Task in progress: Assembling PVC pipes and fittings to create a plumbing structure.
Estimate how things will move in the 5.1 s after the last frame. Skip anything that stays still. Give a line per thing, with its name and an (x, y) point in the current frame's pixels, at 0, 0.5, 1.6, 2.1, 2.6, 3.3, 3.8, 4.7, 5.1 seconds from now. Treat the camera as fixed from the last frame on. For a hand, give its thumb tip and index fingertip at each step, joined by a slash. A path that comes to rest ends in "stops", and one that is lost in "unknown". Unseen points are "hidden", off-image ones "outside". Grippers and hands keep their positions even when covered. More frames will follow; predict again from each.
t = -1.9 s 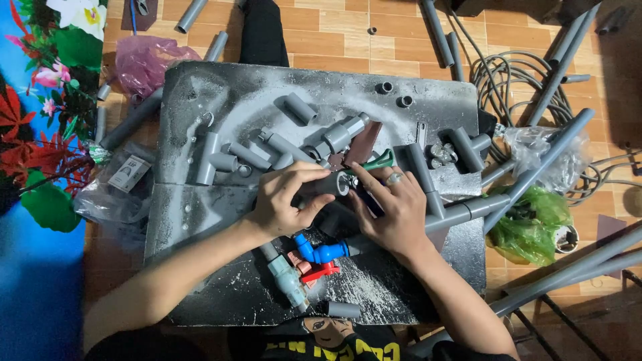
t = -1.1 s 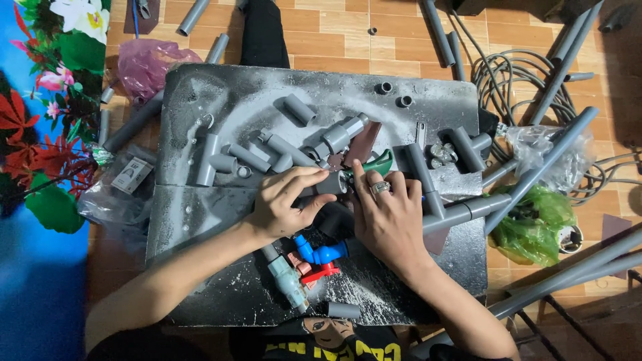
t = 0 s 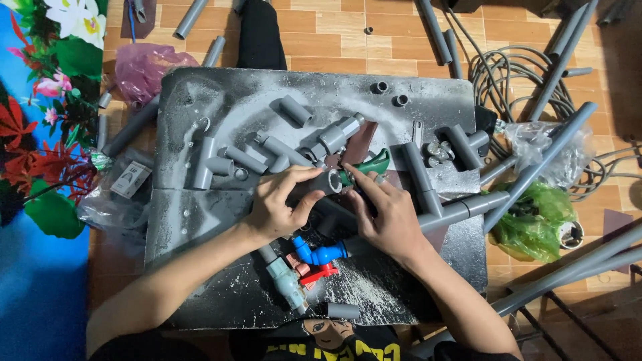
dark blue lighter: (365, 197) (367, 194) (363, 194) (359, 195) (356, 193) (347, 183) (360, 195) (357, 196) (348, 187)
right hand: (351, 191)/(345, 165) (356, 191)/(353, 162) (351, 188)/(353, 157) (353, 190)/(356, 158) (350, 192)/(347, 163) (348, 188)/(346, 166) (348, 195)/(343, 179) (345, 190)/(344, 161) (349, 188)/(346, 162)

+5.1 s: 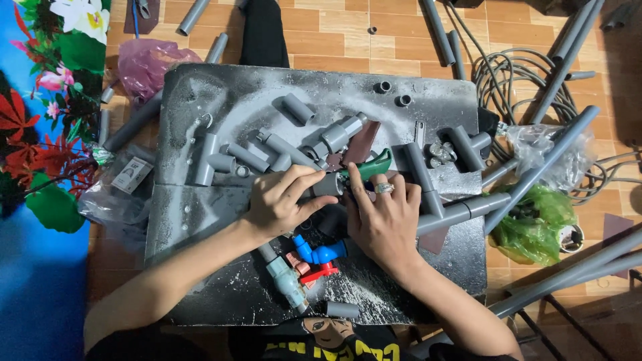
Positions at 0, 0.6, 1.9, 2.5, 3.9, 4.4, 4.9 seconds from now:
dark blue lighter: (350, 187) (348, 185) (367, 198) (361, 198) (350, 189) (361, 201) (358, 198)
right hand: (351, 188)/(348, 161) (351, 189)/(349, 166) (351, 190)/(351, 169) (354, 191)/(352, 164) (351, 194)/(349, 170) (350, 197)/(342, 180) (351, 193)/(351, 166)

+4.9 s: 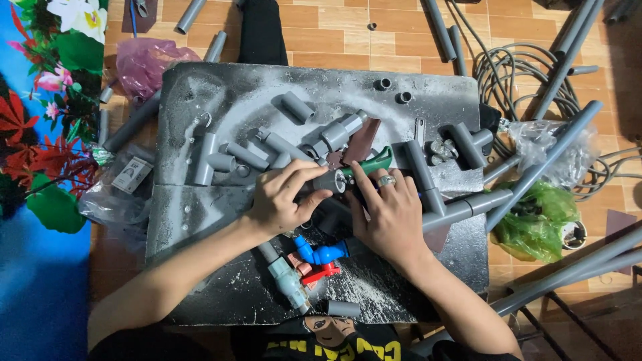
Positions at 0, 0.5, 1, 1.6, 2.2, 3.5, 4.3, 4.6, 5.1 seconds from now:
right hand: (352, 189)/(352, 162) (351, 189)/(349, 165) (350, 192)/(343, 176) (346, 190)/(342, 168) (347, 190)/(342, 169) (348, 195)/(343, 178) (346, 187)/(346, 167) (352, 185)/(351, 163) (353, 188)/(354, 165)

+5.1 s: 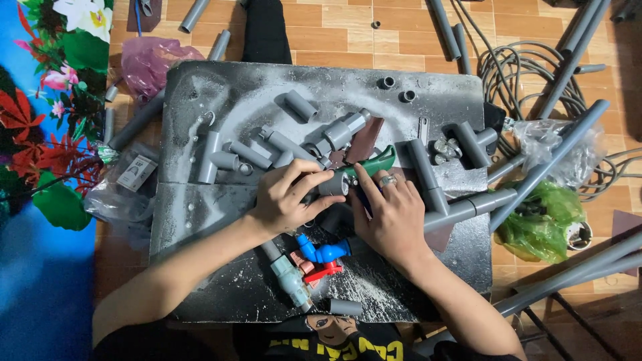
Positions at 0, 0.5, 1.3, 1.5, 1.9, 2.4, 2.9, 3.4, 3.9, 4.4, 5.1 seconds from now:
short gray PVC pipe with coupling: (329, 185) (327, 185) (326, 183) (326, 183) (322, 175) (324, 179) (321, 174) (326, 171) (329, 175) (328, 177) (321, 172)
dark blue lighter: (363, 198) (370, 196) (370, 196) (368, 195) (369, 191) (367, 188) (392, 175) (367, 188) (365, 188) (361, 186) (372, 191)
left hand: (343, 193)/(330, 172) (342, 192)/(329, 169) (341, 191)/(326, 167) (341, 190)/(328, 169) (337, 181)/(321, 160) (338, 186)/(325, 165) (333, 175)/(321, 160) (332, 177)/(326, 155) (335, 181)/(331, 158) (332, 183)/(328, 160) (327, 177)/(325, 155)
right hand: (355, 188)/(356, 165) (353, 187)/(354, 167) (361, 191)/(362, 164) (359, 183)/(359, 162) (367, 181)/(365, 160) (360, 181)/(358, 160) (373, 177)/(364, 165) (358, 181)/(357, 160) stops

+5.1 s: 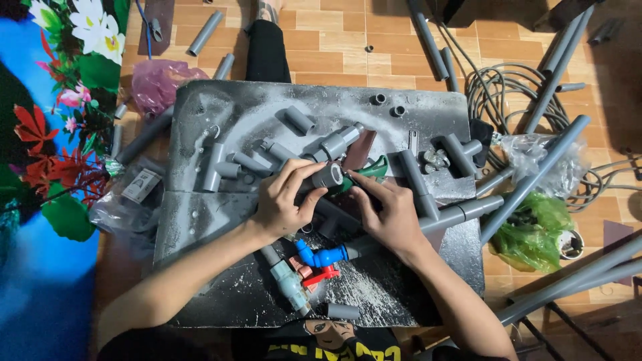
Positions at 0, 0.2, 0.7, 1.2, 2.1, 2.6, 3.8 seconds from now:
dark blue lighter: (369, 197) (366, 193) (369, 194) (368, 196) (368, 197) (366, 190) (356, 186)

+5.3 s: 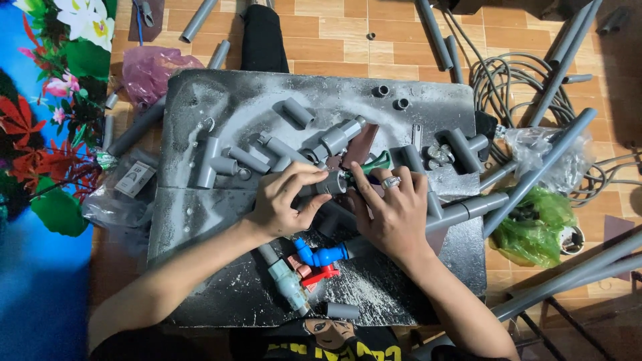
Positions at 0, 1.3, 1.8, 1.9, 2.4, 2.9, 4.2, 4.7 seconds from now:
dark blue lighter: (360, 194) (363, 192) (373, 195) (374, 192) (368, 192) (363, 192) (354, 187) (350, 183)

